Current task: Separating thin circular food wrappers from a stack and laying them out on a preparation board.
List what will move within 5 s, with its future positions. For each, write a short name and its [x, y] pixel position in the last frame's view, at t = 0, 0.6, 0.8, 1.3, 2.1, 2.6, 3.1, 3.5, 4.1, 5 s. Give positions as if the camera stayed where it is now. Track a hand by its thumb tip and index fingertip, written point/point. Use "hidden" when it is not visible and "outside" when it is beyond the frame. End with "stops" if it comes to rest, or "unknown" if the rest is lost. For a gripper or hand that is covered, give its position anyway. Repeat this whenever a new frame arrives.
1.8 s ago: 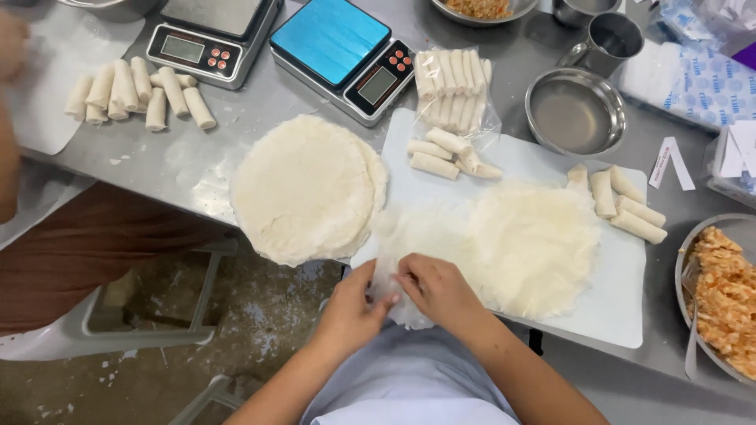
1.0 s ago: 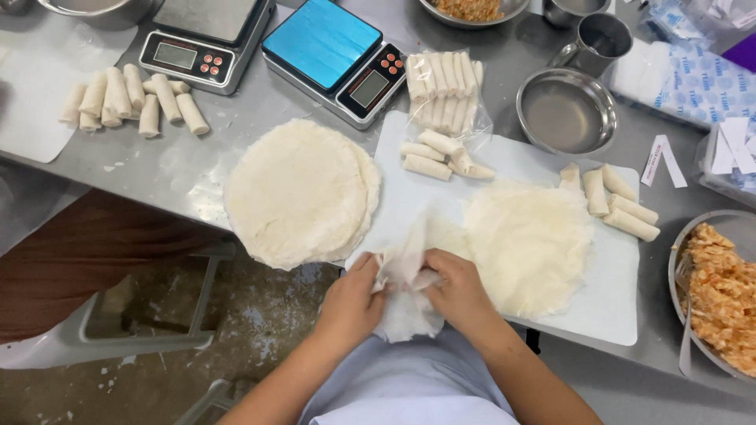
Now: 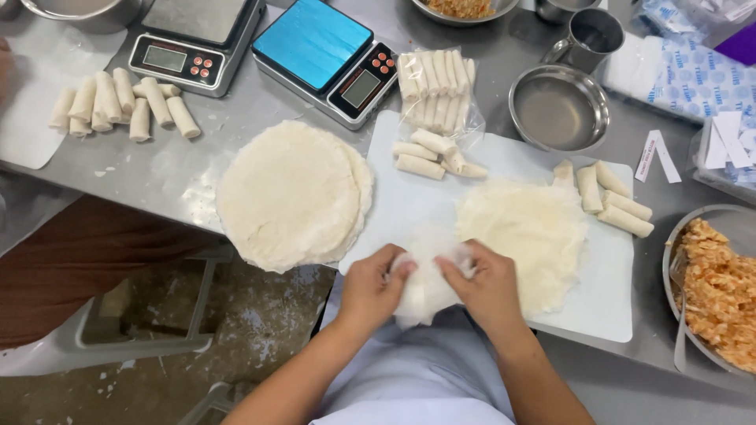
thin round food wrapper: [437, 274] [470, 257] [531, 257] [523, 245] [523, 245] [523, 245] [523, 245] [523, 245] hidden hidden
thin round food wrapper: [413, 281] [390, 254] [340, 248] [378, 278] hidden hidden hidden [387, 235] [477, 233] [490, 239]
small stack of round wrappers: hidden hidden hidden hidden [288, 186] [402, 222] [400, 223] [412, 224] [367, 246] [379, 222]
left hand: [409, 262]/[404, 256] [345, 240]/[341, 246] [289, 227]/[283, 235] [386, 263]/[378, 240] [282, 206]/[286, 202] [358, 260]/[365, 246] [373, 266]/[360, 242] [373, 262]/[370, 238] [332, 223]/[340, 214] [348, 284]/[349, 258]
right hand: [438, 267]/[451, 265] [508, 243]/[516, 252] [582, 239]/[597, 241] [573, 228]/[604, 199] [435, 216]/[450, 177] [433, 224]/[474, 177] [382, 257]/[381, 262] [395, 248]/[409, 245] [528, 230]/[540, 217] [390, 282]/[388, 271]

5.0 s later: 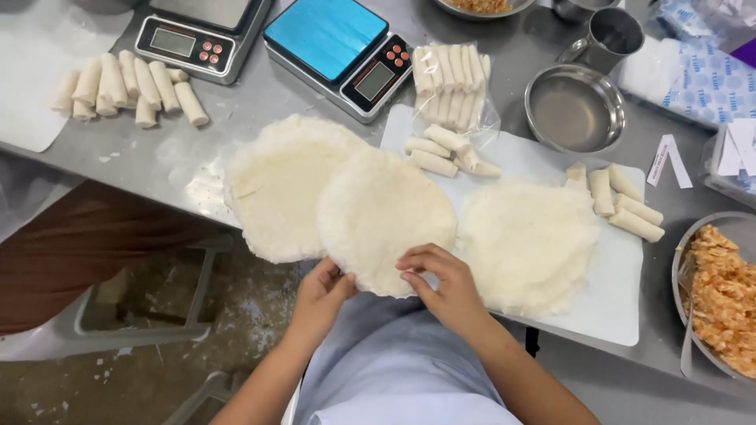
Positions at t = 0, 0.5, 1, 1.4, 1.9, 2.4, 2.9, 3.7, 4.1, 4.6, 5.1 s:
small stack of round wrappers: [387, 220] [394, 223] [401, 222] [398, 233] [398, 249] [409, 286] [406, 293] [436, 305] [432, 302] [432, 272] [433, 238]
thin round food wrapper: hidden hidden hidden hidden [395, 261] [397, 259] [417, 255] [491, 275] [493, 273] [540, 261] [537, 242]
left hand: [354, 281]/[355, 255] [372, 278]/[365, 257] [380, 283]/[371, 257] [371, 278]/[366, 269] [360, 275]/[351, 241] [372, 282]/[376, 249] [385, 282]/[392, 249] [403, 283]/[402, 245] [410, 286]/[420, 259] [392, 261]/[388, 238] [382, 230]/[380, 207]
right hand: [398, 280]/[397, 269] [384, 271]/[386, 265] [383, 265]/[383, 265] [386, 265]/[391, 268] [406, 254]/[392, 244] [390, 262]/[399, 253] [402, 258]/[416, 248] [496, 230]/[515, 240] [490, 245]/[499, 254] [597, 239]/[608, 254] [569, 214]/[600, 210]

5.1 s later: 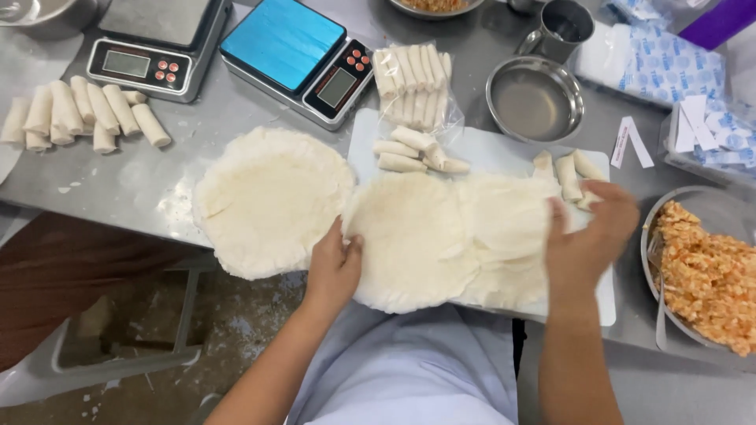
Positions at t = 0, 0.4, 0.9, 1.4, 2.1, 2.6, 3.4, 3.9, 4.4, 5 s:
small stack of round wrappers: [410, 241] [406, 241] [373, 228] [374, 230] [384, 239] [394, 263] [388, 296] [389, 292] [387, 295] [390, 280]
left hand: [358, 237]/[355, 214] [355, 244]/[335, 222] [308, 260]/[312, 234] [370, 289]/[343, 257] [361, 300]/[344, 264] [358, 291]/[343, 260] [347, 290]/[350, 283] [351, 285]/[363, 266] [351, 284]/[364, 258] [352, 284]/[354, 241]
right hand: [538, 206]/[567, 200] [470, 237]/[477, 241] [477, 238]/[469, 210] [384, 279]/[384, 280] [374, 272]/[387, 274] [370, 287]/[378, 265] [379, 267]/[384, 258] [362, 279]/[358, 271] [362, 268]/[371, 262] [376, 264]/[385, 259]

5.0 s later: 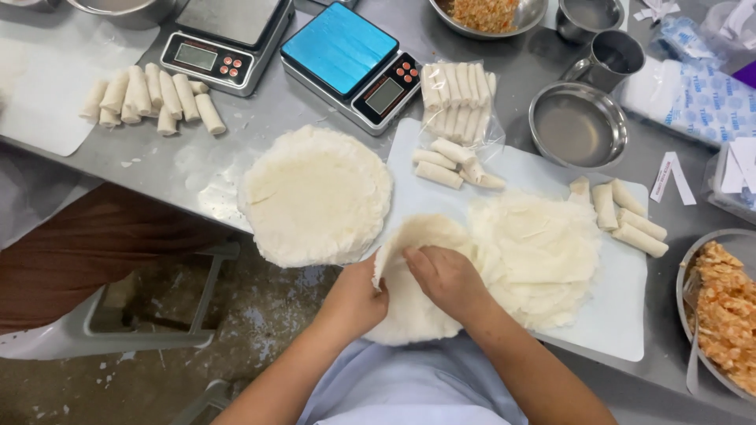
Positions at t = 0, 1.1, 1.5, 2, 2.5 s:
small stack of round wrappers: [419, 281] [413, 286] [428, 292] [437, 286] [431, 278]
thin round food wrapper: hidden [437, 260] [474, 257] [508, 265] [491, 259]
left hand: [383, 279]/[389, 239] [392, 272]/[402, 229] [412, 273]/[418, 238] [428, 270]/[437, 255] [419, 275]/[422, 256]
right hand: [407, 263]/[415, 260] [425, 235]/[436, 236] [464, 223]/[477, 228] [524, 241]/[518, 243] [472, 254]/[486, 247]

